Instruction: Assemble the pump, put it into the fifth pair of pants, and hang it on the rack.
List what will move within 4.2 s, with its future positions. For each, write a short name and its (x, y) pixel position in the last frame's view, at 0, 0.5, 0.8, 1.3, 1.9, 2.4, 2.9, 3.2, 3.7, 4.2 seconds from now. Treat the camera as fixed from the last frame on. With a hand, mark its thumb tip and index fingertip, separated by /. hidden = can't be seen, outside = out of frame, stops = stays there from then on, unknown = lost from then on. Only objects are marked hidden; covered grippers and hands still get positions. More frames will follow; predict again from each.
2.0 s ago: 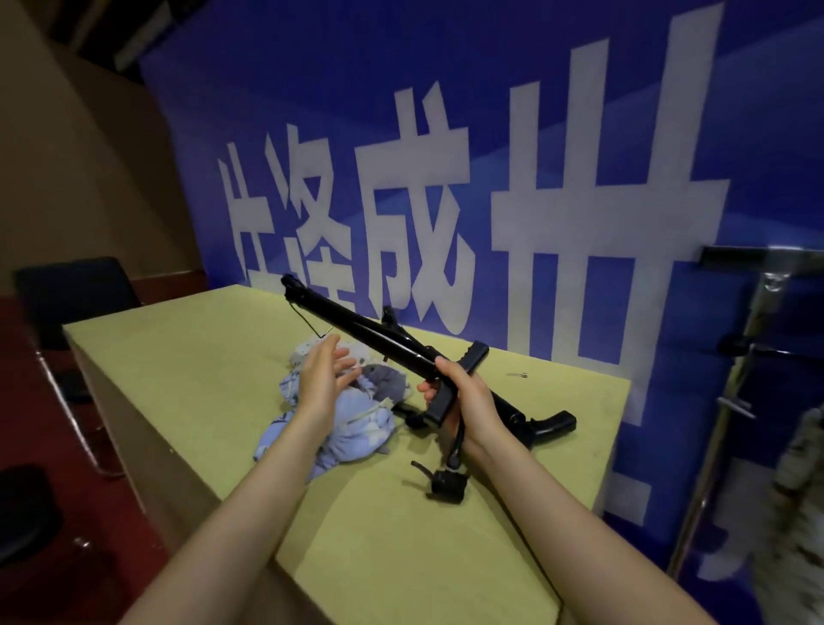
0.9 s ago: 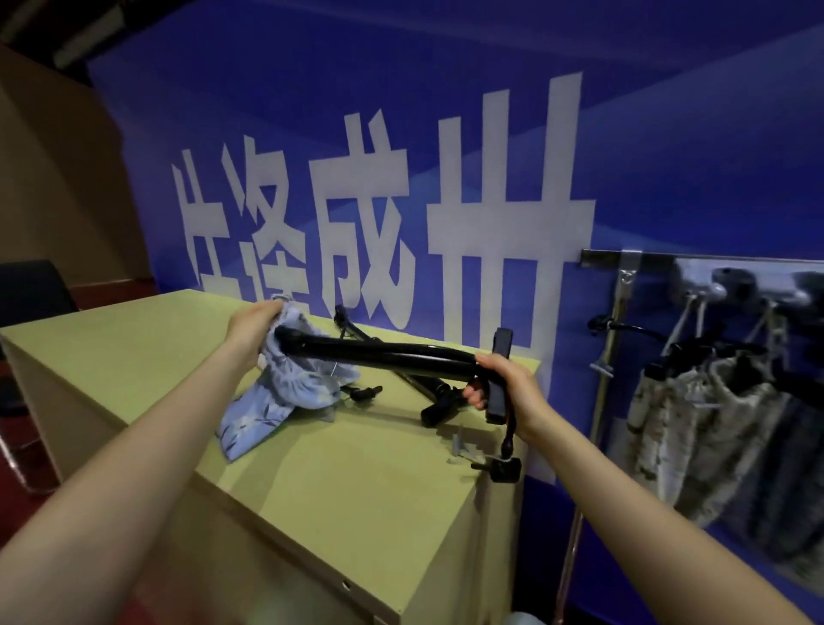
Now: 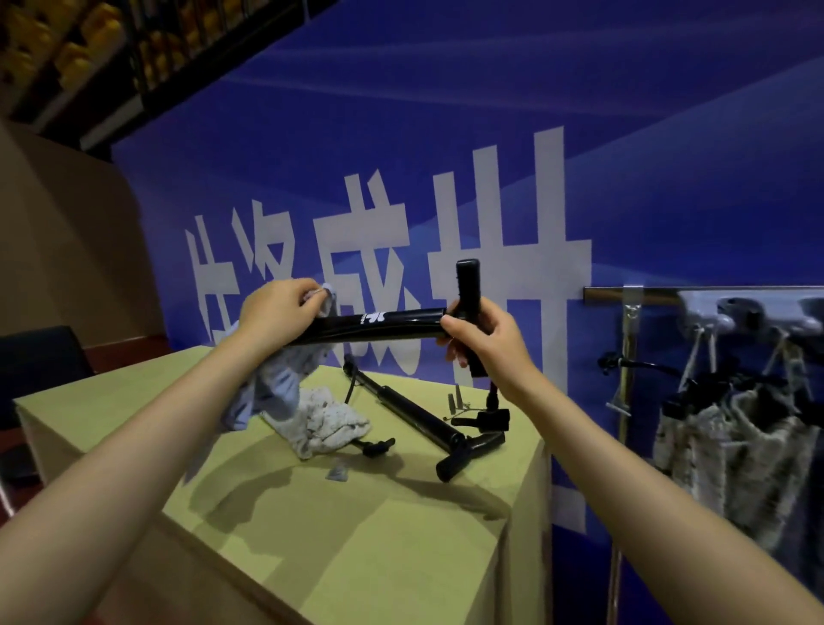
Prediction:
black hand pump: (376, 325) (382, 332) (391, 310) (382, 336) (324, 359) (351, 356) (371, 354) (373, 358) (362, 361) (379, 355)
blue floral drawstring bag: (277, 376) (314, 366) (341, 372) (352, 427) (331, 428) (351, 424) (351, 425) (349, 441) (339, 433) (347, 425)
left hand: (323, 287)/(322, 301) (362, 262)/(367, 282) (353, 210)/(390, 243) (354, 244)/(365, 264) (269, 254)/(268, 280) (297, 254)/(315, 278) (297, 257)/(324, 280) (314, 319)/(313, 321) (291, 265)/(294, 293) (302, 283)/(321, 273)
right hand: (443, 319)/(444, 317) (408, 312)/(418, 292) (399, 276)/(401, 238) (409, 272)/(414, 260) (361, 307)/(364, 325) (380, 284)/(388, 294) (357, 266)/(364, 240) (362, 264)/(369, 236) (346, 269)/(353, 238) (373, 265)/(383, 237)

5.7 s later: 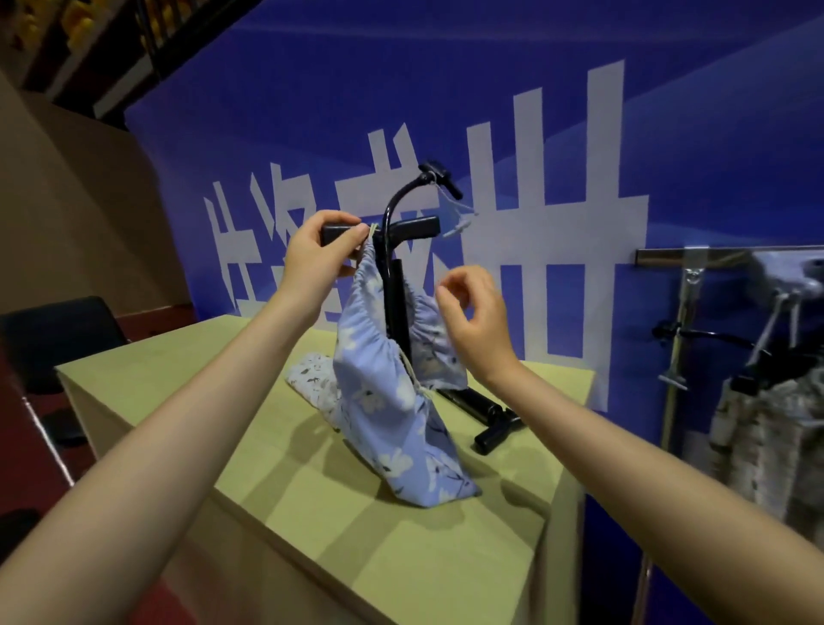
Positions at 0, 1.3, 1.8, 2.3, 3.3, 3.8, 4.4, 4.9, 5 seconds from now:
black hand pump: (397, 316) (397, 246) (393, 251) (396, 253) (436, 216) (551, 267) (572, 280) (579, 275) (596, 283)
blue floral drawstring bag: (393, 399) (444, 390) (443, 395) (440, 397) (412, 391) (591, 430) (589, 445) (590, 435) (601, 436)
left hand: (363, 225)/(360, 222) (366, 243)/(391, 240) (381, 239)/(393, 246) (379, 265)/(397, 267) (416, 124)/(432, 131) (504, 202)/(511, 214) (502, 235)/(507, 237) (506, 221)/(513, 222) (538, 218)/(549, 221)
right hand: (435, 288)/(436, 297) (397, 161)/(408, 185) (394, 176)/(400, 193) (413, 176)/(415, 195) (481, 101)/(474, 118) (538, 145)/(534, 162) (639, 193)/(640, 215) (637, 180)/(646, 197) (619, 182)/(620, 194)

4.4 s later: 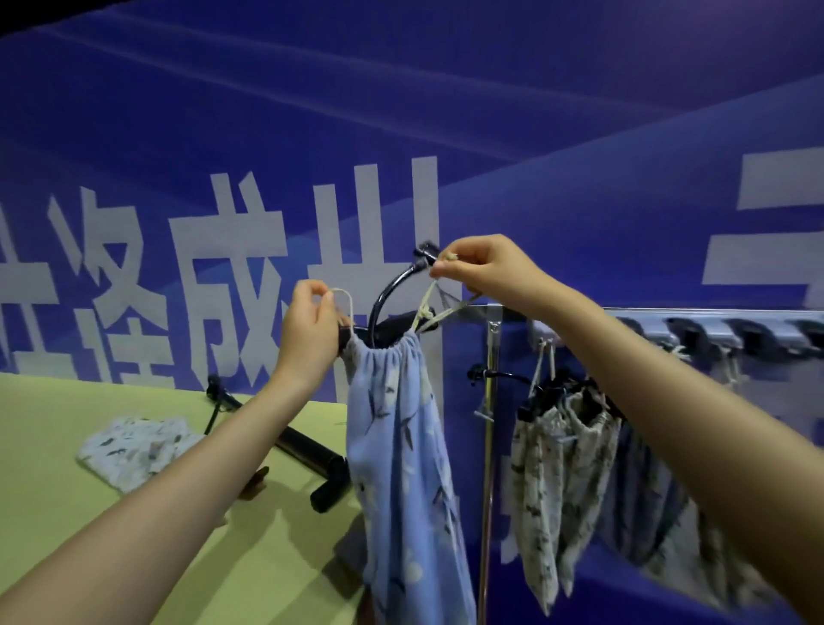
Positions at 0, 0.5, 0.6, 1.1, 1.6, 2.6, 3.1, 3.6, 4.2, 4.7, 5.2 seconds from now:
black hand pump: (389, 332) (393, 329) (405, 335) (435, 332) (569, 348) (651, 370) (660, 350) outside outside (797, 413) (800, 416)
blue floral drawstring bag: (402, 483) (402, 473) (409, 473) (432, 478) (554, 482) (597, 490) (658, 482) outside (801, 503) (779, 521) (813, 522)
left hand: (329, 289)/(335, 292) (332, 278)/(339, 279) (359, 277)/(369, 280) (418, 262)/(433, 263) (554, 280)/(564, 278) (603, 342)/(611, 347) (605, 339)/(623, 341) (791, 377)/outside (798, 354)/(823, 372) (789, 381)/(810, 395) (740, 347)/(769, 370)
right hand: (432, 264)/(435, 281) (429, 254)/(435, 268) (416, 254)/(417, 264) (450, 243)/(441, 245) (584, 275)/(579, 285) (616, 280)/(602, 287) (711, 270)/(695, 281) outside (805, 324)/(800, 333) (792, 334)/(790, 344) (803, 305)/(784, 320)

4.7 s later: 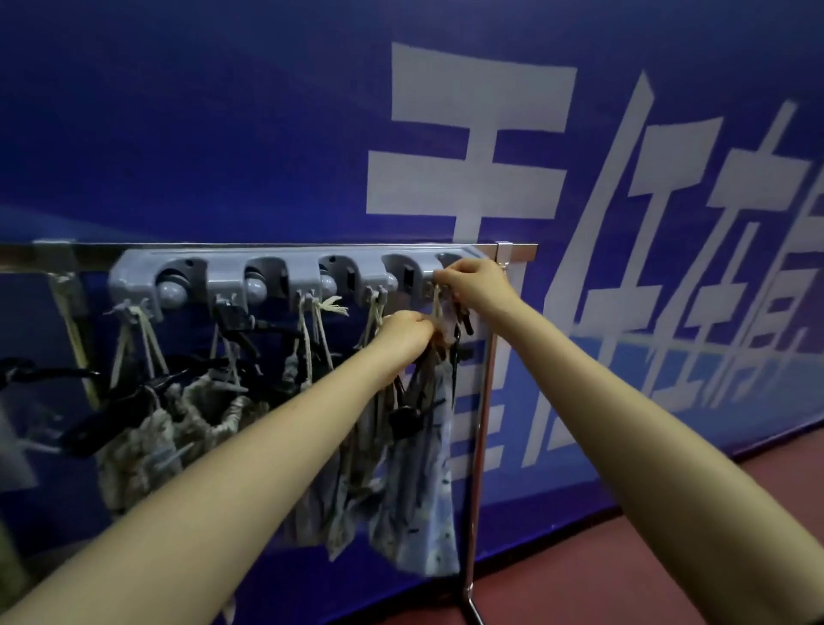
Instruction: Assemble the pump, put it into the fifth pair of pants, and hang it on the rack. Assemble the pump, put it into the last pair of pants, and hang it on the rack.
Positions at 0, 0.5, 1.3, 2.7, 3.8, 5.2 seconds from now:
black hand pump: (438, 354) (424, 372) hidden hidden hidden hidden
blue floral drawstring bag: (418, 470) (427, 490) hidden hidden hidden hidden
left hand: (433, 322)/(448, 334) (376, 295)/(401, 321) unknown
right hand: (436, 272)/(435, 282) (433, 240)/(419, 259) unknown

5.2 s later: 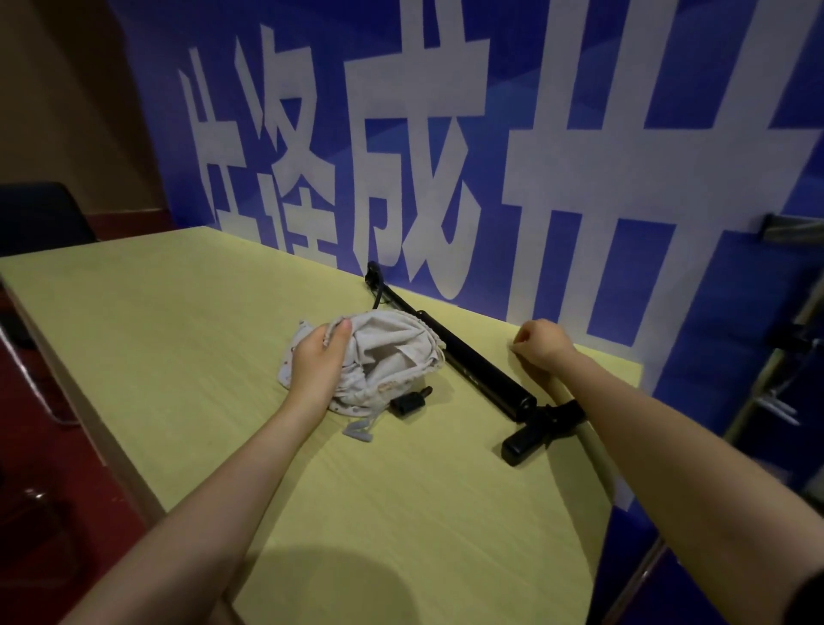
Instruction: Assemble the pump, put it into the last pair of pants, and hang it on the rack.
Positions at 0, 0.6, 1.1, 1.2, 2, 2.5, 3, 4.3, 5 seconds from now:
black hand pump: (470, 361) (470, 361) (470, 361) (470, 361) (471, 353) (485, 320) (524, 302) (542, 296) (524, 335)
white patterned drawstring bag: (371, 361) (341, 368) (326, 351) (327, 349) (297, 341) (289, 354) (268, 374) stops
small metal inflation needle: (512, 344) (434, 349) (350, 355) (360, 346) hidden hidden hidden hidden hidden
left hand: (344, 319)/(355, 333) (332, 319)/(347, 325) (323, 307)/(334, 312) (323, 309)/(336, 312) (265, 310)/(283, 311) (292, 328)/(294, 332) (408, 182)/(424, 199) (415, 129)/(443, 149) (392, 160)/(400, 156)
right hand: (513, 341)/(518, 341) (375, 304)/(368, 322) (352, 355)/(349, 366) (364, 348)/(358, 351) (450, 348)/(469, 348) (481, 316)/(490, 333) (524, 329)/(525, 341) (516, 306)/(508, 310) (502, 326)/(499, 342)

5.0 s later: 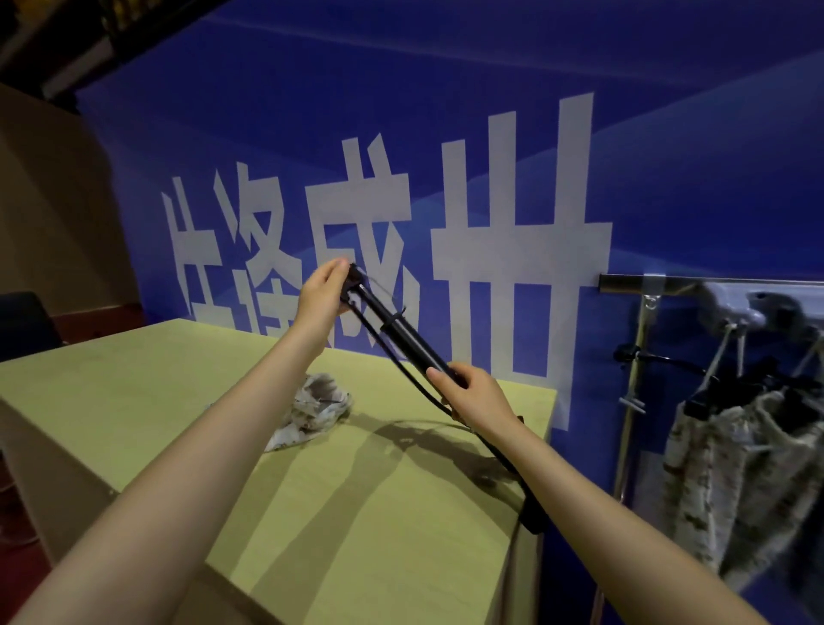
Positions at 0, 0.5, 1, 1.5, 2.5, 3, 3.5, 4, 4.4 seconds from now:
black hand pump: (431, 367) (442, 377) (437, 369) (435, 360) (382, 334) (381, 340) (376, 324) (359, 342) (361, 364)
left hand: (343, 265)/(349, 261) (358, 281)/(376, 271) (401, 317)/(416, 315) (405, 298)/(413, 301) (387, 323)/(396, 329) (379, 322)/(387, 328) (386, 311)/(389, 313) (373, 311)/(366, 322) (367, 331)/(367, 341)
right hand: (429, 368)/(431, 381) (426, 359)/(424, 368) (441, 326)/(416, 358) (438, 332)/(427, 349) (464, 358)/(458, 365) (482, 372)/(477, 382) (437, 405)/(438, 388) (453, 383)/(449, 386) (439, 410)/(440, 411)

